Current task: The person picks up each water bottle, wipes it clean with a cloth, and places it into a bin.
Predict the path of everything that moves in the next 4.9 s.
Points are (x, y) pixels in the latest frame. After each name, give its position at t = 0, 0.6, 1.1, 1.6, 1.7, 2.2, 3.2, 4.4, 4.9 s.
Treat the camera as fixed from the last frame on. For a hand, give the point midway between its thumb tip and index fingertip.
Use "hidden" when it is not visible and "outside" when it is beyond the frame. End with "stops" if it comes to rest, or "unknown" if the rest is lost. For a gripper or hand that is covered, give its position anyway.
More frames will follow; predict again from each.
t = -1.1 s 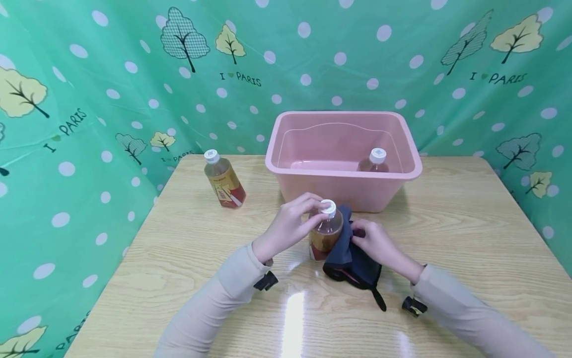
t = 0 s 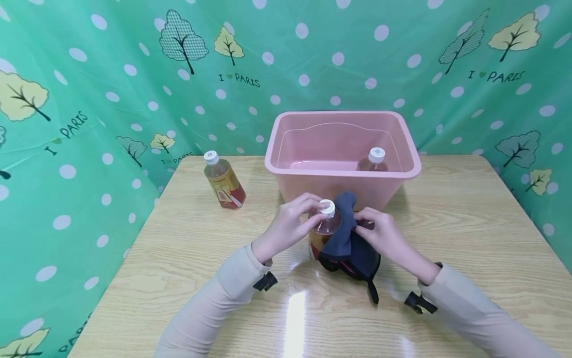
dark gray and black cloth: (350, 247) (350, 247) (351, 254) (353, 261) (353, 261) (348, 255) (350, 246) (353, 260) (353, 261)
right hand: (351, 226) (351, 228) (349, 234) (347, 242) (348, 242) (350, 236) (351, 227) (347, 241) (349, 241)

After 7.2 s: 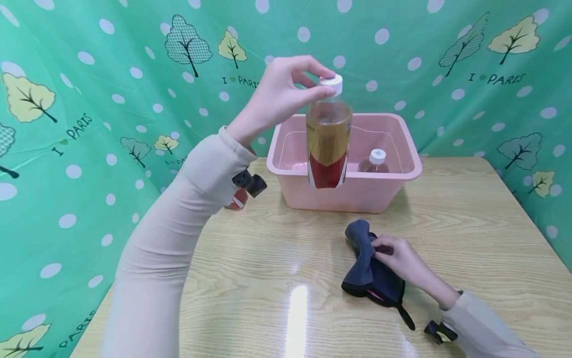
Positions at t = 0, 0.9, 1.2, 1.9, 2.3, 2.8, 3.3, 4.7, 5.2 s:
tea bottle with white cap: (328, 137) (335, 129) (335, 138) (337, 157) (339, 161) stops
left hand: (332, 83) (341, 85) (341, 102) (342, 133) (343, 143) (342, 151) (341, 153) (285, 145) (247, 145)

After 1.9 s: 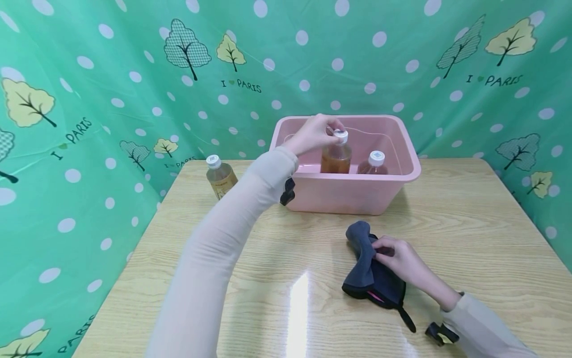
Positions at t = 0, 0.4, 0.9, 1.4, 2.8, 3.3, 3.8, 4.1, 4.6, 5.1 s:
left hand: (341, 135) (342, 145) (341, 153) (340, 155) (284, 148) (246, 148) (218, 151) (213, 153) (211, 159) (211, 160)

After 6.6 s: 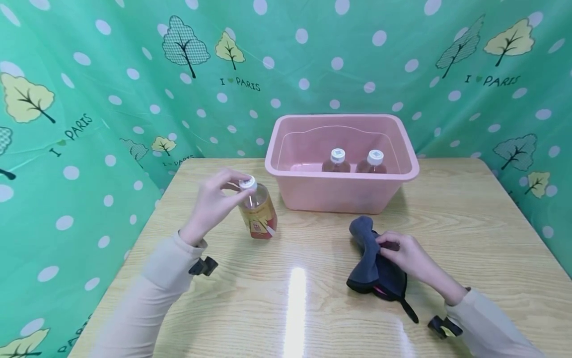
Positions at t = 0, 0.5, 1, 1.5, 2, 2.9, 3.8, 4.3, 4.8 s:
tea bottle with white cap: (257, 210) (287, 218) (311, 225) (325, 233) stops
dark gray and black cloth: (374, 265) (375, 264) (374, 261) (372, 260) (369, 254) (354, 246) (351, 251) (354, 259) (354, 260)
left hand: (246, 187) (283, 197) (312, 204) (327, 213) (328, 217) stops
right hand: (376, 250) (377, 248) (376, 247) (375, 245) (372, 239) (356, 225) (351, 233) (348, 239) (348, 240)

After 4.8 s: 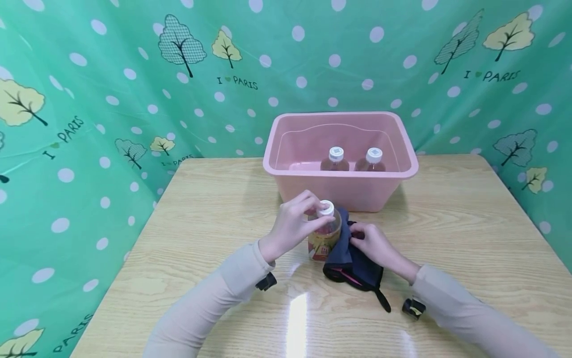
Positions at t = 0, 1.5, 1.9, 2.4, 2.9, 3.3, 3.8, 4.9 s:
dark gray and black cloth: (353, 259) (350, 247) (350, 252) (353, 257) (354, 258) (351, 254) (351, 244) (350, 248)
right hand: (347, 239) (349, 230) (348, 233) (347, 238) (347, 239) (349, 234) (350, 223) (349, 231)

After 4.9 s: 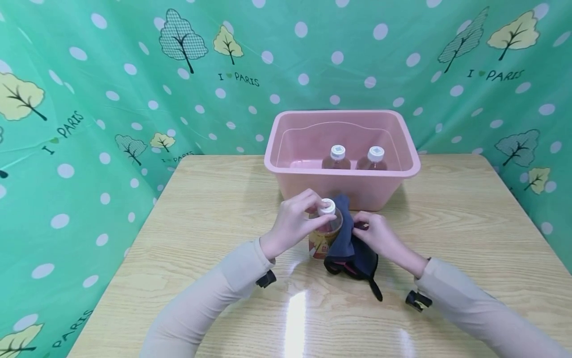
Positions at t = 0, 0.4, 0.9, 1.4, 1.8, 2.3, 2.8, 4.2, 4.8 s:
dark gray and black cloth: (351, 247) (352, 254) (354, 257) (355, 258) (356, 258) (359, 256) (360, 254) (356, 245) (352, 246)
right hand: (350, 229) (348, 234) (347, 238) (347, 239) (353, 237) (361, 238) (363, 239) (355, 225) (351, 226)

